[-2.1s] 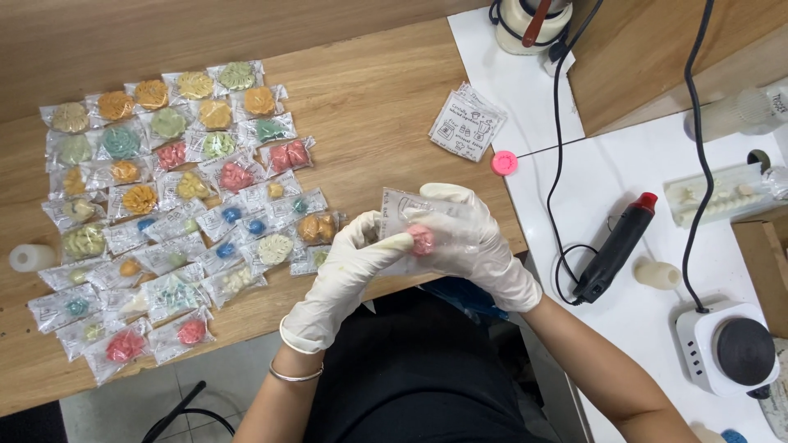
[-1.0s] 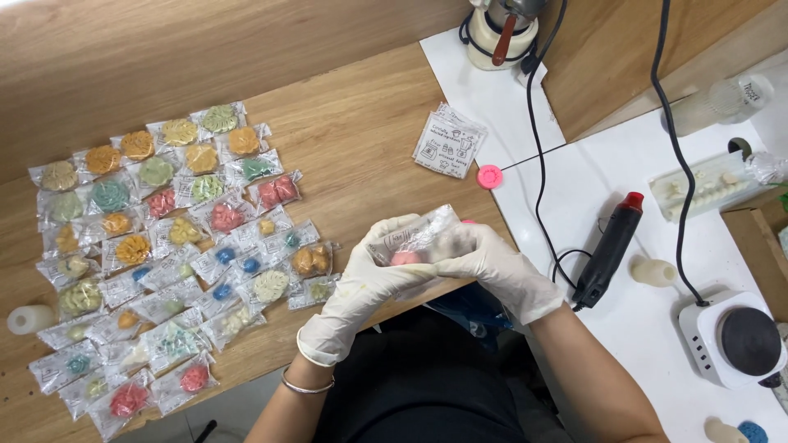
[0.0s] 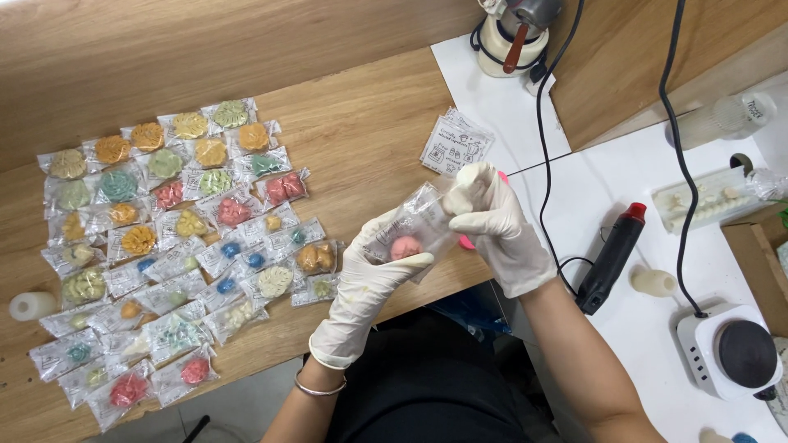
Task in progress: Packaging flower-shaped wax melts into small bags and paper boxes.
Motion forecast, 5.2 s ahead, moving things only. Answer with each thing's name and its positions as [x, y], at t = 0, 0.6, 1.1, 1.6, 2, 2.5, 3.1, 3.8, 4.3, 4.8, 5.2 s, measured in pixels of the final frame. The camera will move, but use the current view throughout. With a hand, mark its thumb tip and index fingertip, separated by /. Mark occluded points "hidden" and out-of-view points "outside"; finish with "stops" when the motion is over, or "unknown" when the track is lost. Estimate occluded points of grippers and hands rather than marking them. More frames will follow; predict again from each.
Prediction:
pink flower wax melt: [405, 249] [446, 257] [456, 264] [389, 283] [369, 307] [326, 348] [322, 343] [357, 283] [350, 276] [302, 328] [246, 394]
small printed clear bag: [414, 230] [448, 232] [459, 252] [391, 260] [369, 286] [332, 325] [329, 322] [361, 261] [350, 260] [302, 314] [244, 390]
left hand: [426, 257]/[407, 212] [402, 244]/[439, 239] [446, 239]/[460, 236] [352, 240]/[369, 242] [312, 269]/[335, 266] [305, 313]/[328, 304] [267, 392]/[240, 313] [357, 307]/[351, 251] [338, 289]/[317, 262] [295, 339]/[262, 321] [248, 411]/[204, 391]
right hand: [452, 226]/[466, 192] [486, 219]/[483, 211] [484, 256]/[488, 221] [426, 270]/[428, 259] [417, 298]/[416, 303] [333, 349]/[389, 291] [347, 318]/[353, 318] [379, 263]/[372, 259] [374, 248]/[365, 252] [312, 297]/[297, 288] [231, 368]/[238, 370]

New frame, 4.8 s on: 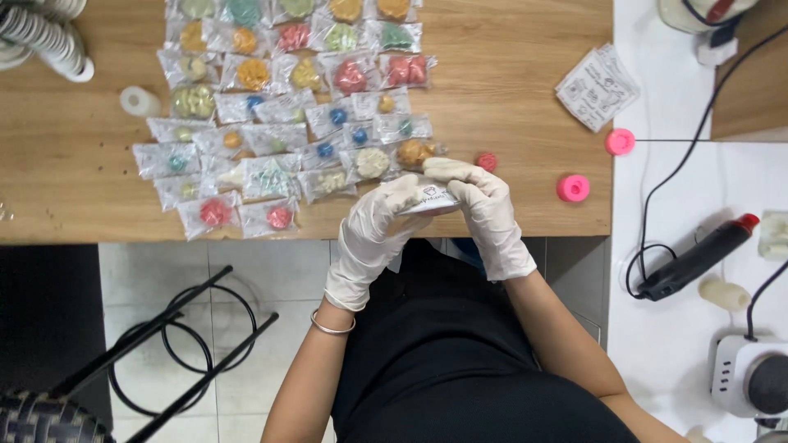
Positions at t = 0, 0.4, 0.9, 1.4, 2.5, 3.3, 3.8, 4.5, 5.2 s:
pink flower wax melt: [428, 212] [351, 252] [303, 263] [299, 249] [319, 219] stops
small printed clear bag: [430, 199] [346, 249] [299, 250] [299, 241] [319, 220] [322, 214] stops
small printed clear bag: [596, 90] [596, 90] [596, 90] [596, 90] [596, 90] [596, 90] [596, 90] [596, 90] [709, 82]
left hand: [427, 218]/[414, 189] [352, 267]/[320, 236] [287, 277]/[238, 230] [271, 261]/[226, 226] [303, 234]/[278, 199] [294, 250]/[291, 212] [311, 242]/[317, 228] [479, 195]/[485, 178] [647, 173]/[616, 146]
right hand: [454, 186]/[439, 172] [351, 225]/[346, 229] [297, 226]/[302, 232] [307, 218]/[305, 219] [325, 221]/[324, 218] [334, 218]/[364, 207] [447, 208]/[451, 215] [576, 117]/[599, 101] [721, 103]/[727, 103]

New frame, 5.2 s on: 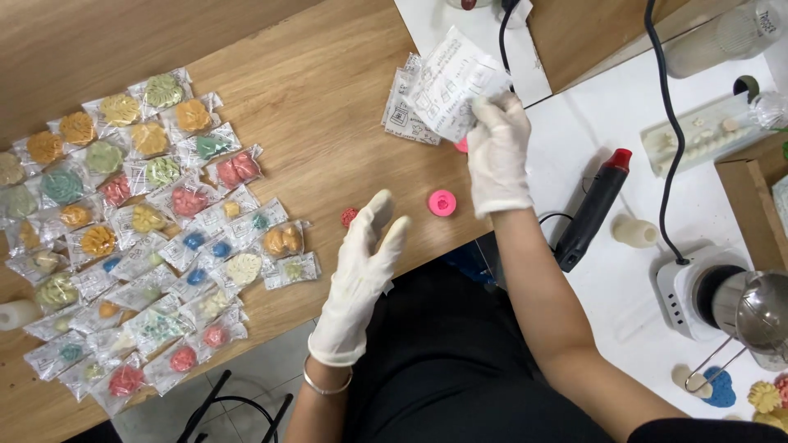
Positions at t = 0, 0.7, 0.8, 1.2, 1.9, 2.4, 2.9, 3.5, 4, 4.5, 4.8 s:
pink flower wax melt: [350, 218] [350, 218] [350, 218] [350, 218] [350, 218] [350, 218] [350, 218] [350, 218] [284, 245] [274, 266] [262, 296]
small printed clear bag: [456, 84] [399, 229] [379, 241] [300, 284] [224, 321] [271, 312] [277, 327] [231, 267] [213, 276] [226, 297] [202, 325]
left hand: [402, 223]/[386, 194] [397, 225]/[395, 185] [371, 250]/[368, 196] [278, 307]/[273, 241] [211, 268]/[246, 278] [249, 301]/[257, 265] [293, 366]/[287, 251] [265, 297]/[214, 239] [237, 286]/[172, 245] [228, 311]/[180, 258] [97, 390]/[98, 268]
right hand: [477, 98]/[485, 93] [378, 217]/[381, 172] [358, 223]/[359, 184] [319, 235]/[313, 232] [230, 300]/[219, 273] [278, 318]/[291, 302] [277, 357]/[277, 334] [331, 238]/[333, 190] [251, 276]/[258, 242] [233, 303]/[248, 271] [214, 346]/[223, 307]

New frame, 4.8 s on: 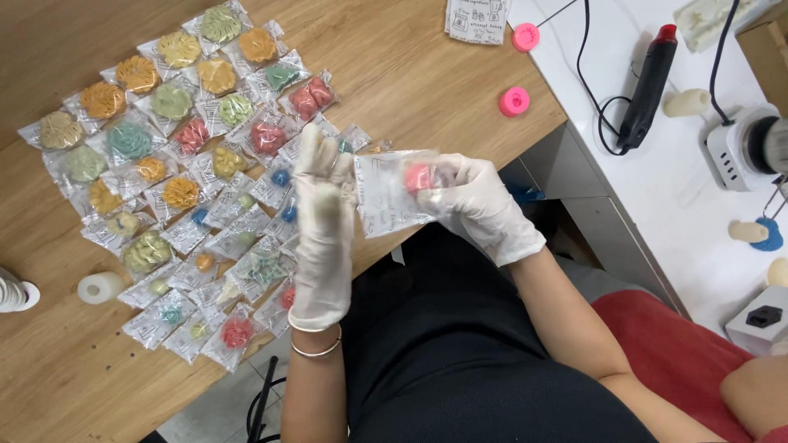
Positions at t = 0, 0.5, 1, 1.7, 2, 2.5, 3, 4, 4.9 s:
pink flower wax melt: [419, 177] [406, 218] [400, 232] [366, 228] [344, 226] [407, 256] [384, 229] [395, 239] [397, 245]
small printed clear bag: [396, 191] [401, 219] [404, 235] [394, 228] [367, 206] [401, 237] [382, 221] [385, 214] [384, 235]
left hand: [380, 213]/[319, 123] [385, 218]/[386, 197] [396, 238]/[399, 217] [391, 226]/[397, 217] [367, 223]/[363, 209] [376, 252]/[384, 209] [366, 236]/[369, 218] [402, 264]/[394, 228] [388, 259]/[383, 237]
right hand: [422, 201]/[411, 172] [409, 237]/[407, 207] [405, 255]/[389, 211] [453, 229]/[394, 225] [415, 200]/[392, 213] [416, 220]/[428, 173] [415, 221]/[416, 183] [411, 204]/[400, 196] [406, 214]/[404, 220]

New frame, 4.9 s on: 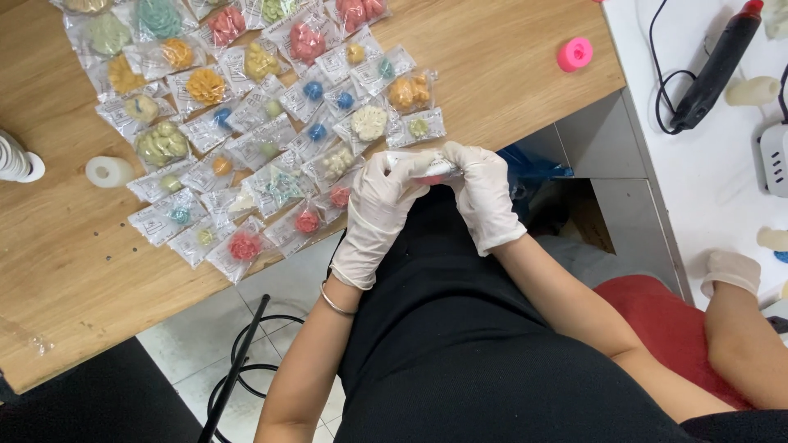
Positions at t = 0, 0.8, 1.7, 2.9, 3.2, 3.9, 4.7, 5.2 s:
pink flower wax melt: [433, 178] [429, 186] [396, 168] stops
small printed clear bag: [421, 166] [421, 181] [395, 167] stops
left hand: [424, 189]/[427, 160] [421, 199]/[413, 167] [400, 250]/[394, 243] [278, 378]/[271, 362] [163, 432]/[159, 426] [77, 353]/[66, 364] outside outside
right hand: [450, 147]/[447, 153] [439, 148]/[459, 129] [400, 166]/[408, 149] [109, 374]/[107, 336] outside outside outside outside

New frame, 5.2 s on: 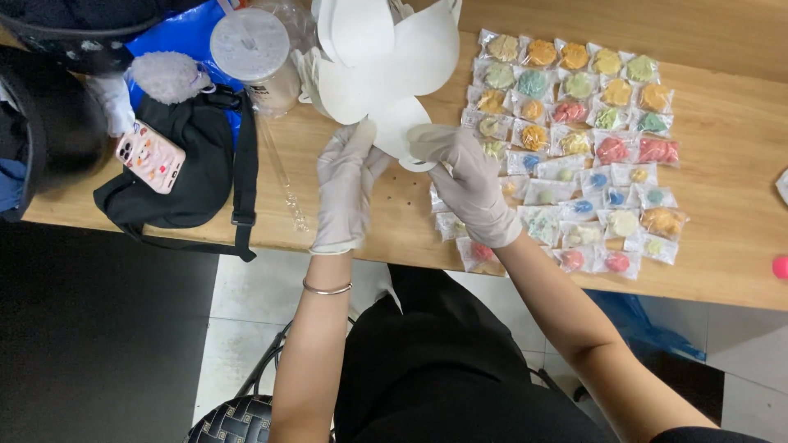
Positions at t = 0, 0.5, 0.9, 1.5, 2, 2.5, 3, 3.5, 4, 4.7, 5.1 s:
pink flower wax melt: [617, 262] [617, 262] [617, 262] [617, 262] [617, 262] [617, 262] [621, 264] [746, 254] [620, 225] [588, 208] [622, 228]
small printed clear bag: [617, 262] [617, 262] [617, 262] [617, 262] [617, 262] [617, 262] [620, 265] [748, 250] [624, 220] [587, 206] [623, 216]
petal-shaped paper box, white inside and green outside: [379, 76] [424, 208] [600, 364] [569, 328] [646, 296] [616, 253] [568, 269] [616, 243] [636, 222] [602, 203] [637, 216]
white petal-shaped paper box template: [351, 81] [370, 180] [371, 205] stops
left hand: [366, 123]/[373, 117] [360, 213]/[354, 204] [414, 312]/[379, 317] [546, 297]/[561, 301] [607, 267]/[627, 280] [610, 246]/[605, 238] [562, 263]/[558, 257] [608, 231]/[607, 221] [611, 231]/[614, 218] [595, 199]/[597, 196] [603, 221]/[617, 221]
right hand: [427, 159]/[429, 155] [460, 238]/[459, 234] [638, 351]/[649, 355] [532, 440]/[543, 382] [655, 321]/[678, 282] outside [623, 274]/[629, 253] [767, 259]/[765, 243] [637, 221]/[639, 215] [612, 285]/[661, 231] [636, 238]/[706, 203]

